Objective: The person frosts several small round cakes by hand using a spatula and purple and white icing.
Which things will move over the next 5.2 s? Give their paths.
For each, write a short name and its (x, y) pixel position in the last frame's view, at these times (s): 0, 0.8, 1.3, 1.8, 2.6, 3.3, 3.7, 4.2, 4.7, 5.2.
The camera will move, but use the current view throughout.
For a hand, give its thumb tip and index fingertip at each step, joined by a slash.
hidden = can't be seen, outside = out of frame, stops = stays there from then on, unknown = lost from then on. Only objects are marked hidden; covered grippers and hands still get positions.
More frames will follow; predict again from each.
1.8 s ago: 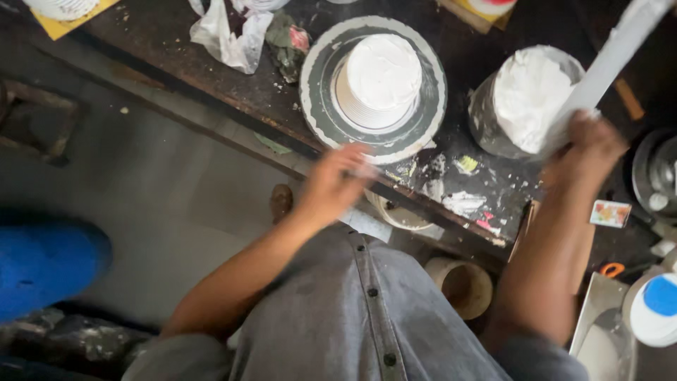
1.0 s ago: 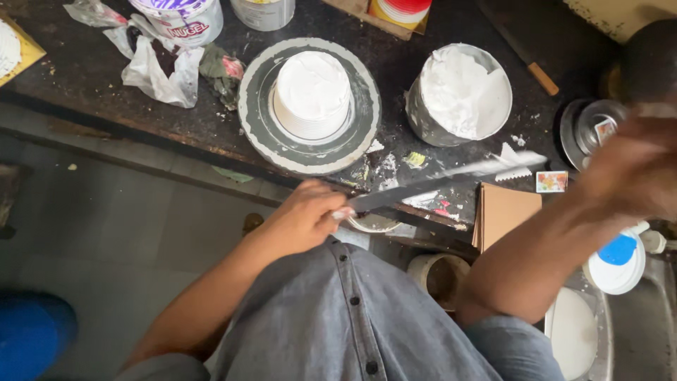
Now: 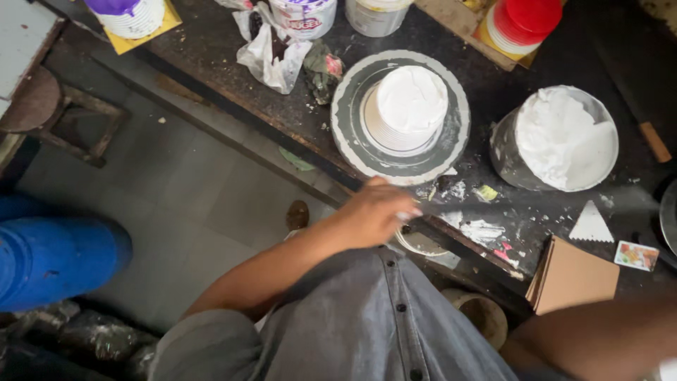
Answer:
long metal icing spatula: (508, 208) (470, 126) (419, 114) (564, 155) (511, 111) (471, 126) (454, 113) (523, 179) (494, 125) (469, 133)
round grey cake turntable: (400, 119) (399, 103) (394, 89) (420, 97) (420, 97) (406, 115) (418, 112) (418, 112) (418, 112) (402, 124)
small round white-frosted cake: (406, 107) (407, 93) (401, 78) (428, 87) (428, 87) (416, 105) (426, 104) (426, 104) (426, 104) (411, 118)
left hand: (410, 212)/(414, 215) (350, 172)/(336, 146) (328, 139)/(323, 117) (440, 176)/(437, 173) (435, 214)/(428, 199) (345, 144)/(347, 150) (394, 199)/(396, 177) (422, 200)/(424, 198) (414, 181)/(415, 163) (345, 147)/(342, 135)
right hand: (634, 198)/(648, 202) (463, 176)/(475, 167) (423, 167)/(429, 164) (497, 178)/(503, 179) (473, 158)/(493, 133) (471, 166)/(480, 160) (436, 160)/(434, 146) (613, 218)/(615, 215) (475, 176)/(493, 159) (467, 172)/(477, 167)

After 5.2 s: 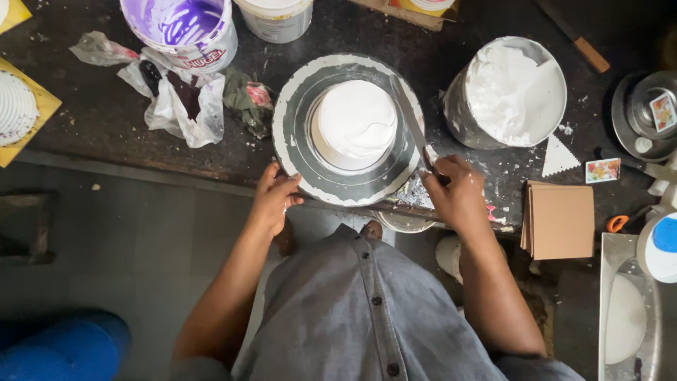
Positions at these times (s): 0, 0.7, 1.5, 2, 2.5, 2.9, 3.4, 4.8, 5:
long metal icing spatula: (416, 132) (426, 119) (445, 116) (435, 130) (402, 127) (374, 115) (476, 204) (378, 144) (355, 151)
left hand: (297, 176)/(291, 161) (392, 204)/(396, 199) (405, 204)/(398, 192) (310, 181)/(311, 177) (311, 179)/(309, 177) (371, 217)/(368, 196) (410, 223)/(392, 227) (321, 189)/(317, 190) (357, 225)/(359, 212)
right hand: (425, 173)/(434, 164) (406, 180)/(411, 181) (401, 198)/(417, 151) (443, 177)/(456, 172) (417, 172)/(426, 165) (380, 169)/(377, 161) (623, 161)/(633, 143) (405, 182)/(408, 172) (373, 189)/(366, 174)

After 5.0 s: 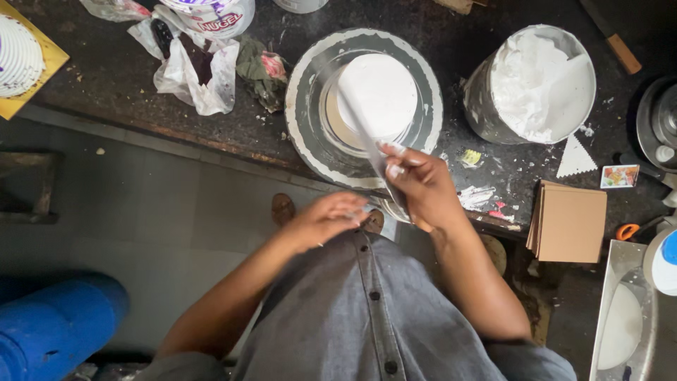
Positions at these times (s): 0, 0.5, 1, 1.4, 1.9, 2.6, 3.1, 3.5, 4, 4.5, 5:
long metal icing spatula: (365, 135) (472, 225) (444, 108) (429, 111) (354, 137) (591, 213) (503, 235) (453, 114) (471, 115) (433, 118) (378, 131)
round grey cake turntable: (364, 109) (364, 109) (364, 109) (360, 109) (362, 107) (397, 124) (397, 124) (397, 124) (373, 112) (369, 112) (367, 109)
small round white-frosted cake: (373, 99) (373, 99) (373, 99) (368, 98) (370, 97) (402, 115) (402, 115) (402, 115) (380, 103) stops
left hand: (360, 212)/(363, 200) (414, 229)/(403, 229) (410, 213)/(404, 197) (294, 148)/(284, 124) (306, 160)/(285, 139) (463, 259)/(467, 252) (438, 239)/(428, 238) (408, 183)/(407, 169) (318, 152)/(314, 160) (311, 155)/(313, 149) (319, 164)/(317, 155)
right hand: (380, 176)/(374, 161) (624, 173)/(646, 152) (425, 163)/(437, 137) (432, 157)/(444, 147) (385, 183)/(381, 168) (573, 229)/(561, 216) (658, 176)/(648, 167) (452, 156)/(442, 131) (474, 174)/(480, 159) (441, 168)/(451, 156) (405, 176)/(408, 175)

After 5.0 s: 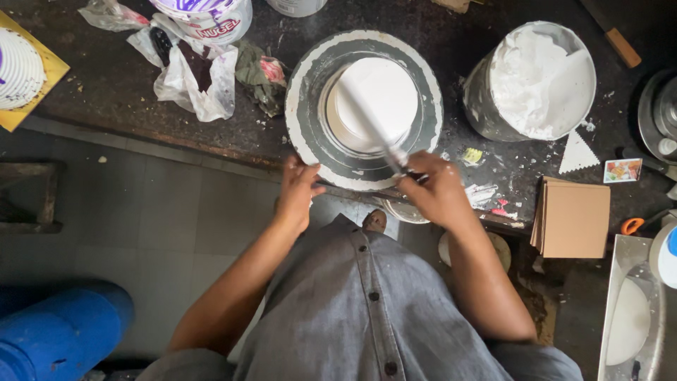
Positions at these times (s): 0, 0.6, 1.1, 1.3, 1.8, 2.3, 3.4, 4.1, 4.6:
long metal icing spatula: (376, 132) (532, 197) (459, 117) (466, 100) (461, 108) (423, 113) hidden (226, 157) (148, 154)
round grey cake turntable: (364, 111) (378, 129) (378, 129) (378, 129) (362, 116) (364, 116) (372, 117) stops
small round white-frosted cake: (373, 103) (389, 122) (389, 122) (389, 122) (371, 107) (370, 108) (378, 110) stops
left hand: (318, 167)/(316, 159) (435, 215)/(437, 205) (400, 181)/(397, 163) (386, 190)/(382, 181) (317, 166)/(312, 169) (317, 160)/(315, 164) (450, 239)/(439, 245) (253, 214)/(264, 203) (165, 206)/(185, 205)
right hand: (404, 177)/(408, 175) (582, 179)/(583, 167) (472, 161)/(456, 143) (433, 161)/(453, 124) (464, 157)/(477, 144) (433, 160)/(443, 148) (598, 175)/(606, 166) (274, 136)/(286, 113) (306, 56)/(313, 67)

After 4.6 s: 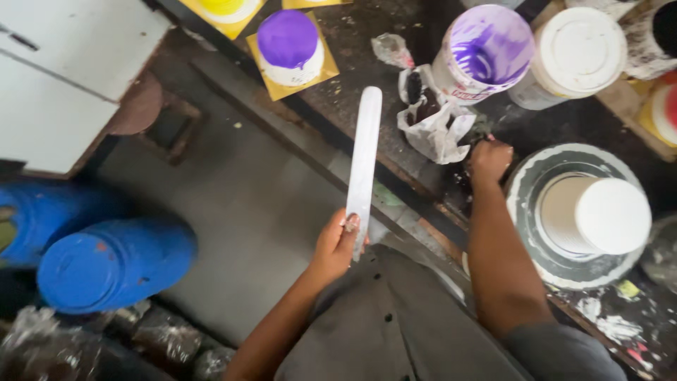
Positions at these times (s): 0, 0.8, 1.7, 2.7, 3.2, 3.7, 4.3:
long metal icing spatula: (362, 169) (484, 131) outside outside outside outside outside
open plastic tub of purple icing: (483, 53) (483, 53) outside outside outside outside outside
left hand: (355, 219)/(363, 223) (403, 190)/(416, 161) (588, 148)/(600, 114) outside outside outside outside
right hand: (487, 138)/(482, 148) (431, 148)/(467, 121) outside outside outside outside outside

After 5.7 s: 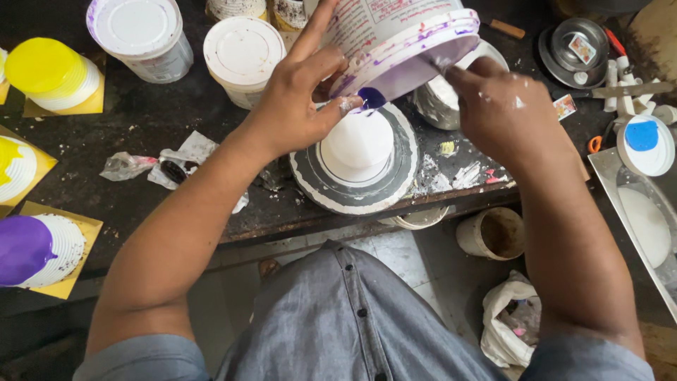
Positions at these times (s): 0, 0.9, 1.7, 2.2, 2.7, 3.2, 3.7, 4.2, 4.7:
long metal icing spatula: (436, 64) (432, 80) (403, 101) (404, 98) (401, 108) (386, 57) (429, 87) (387, 135) (384, 127)
open plastic tub of purple icing: (394, 40) (409, 43) (419, 38) (404, 27) (358, 26) (370, 34) (367, 32) (394, 46) (333, 42)
left hand: (355, 98)/(342, 73) (363, 107)/(352, 83) (367, 95)/(356, 68) (372, 63)/(361, 27) (340, 27)/(332, 11) (337, 51)/(309, 44) (339, 71)/(312, 60) (357, 99)/(342, 88) (323, 31)/(300, 28)
right hand: (462, 95)/(441, 74) (448, 106)/(439, 72) (403, 119)/(402, 82) (408, 129)/(413, 89) (411, 139)/(415, 109) (395, 111)/(398, 86) (453, 136)/(449, 111) (385, 147)/(384, 107) (403, 163)/(406, 136)

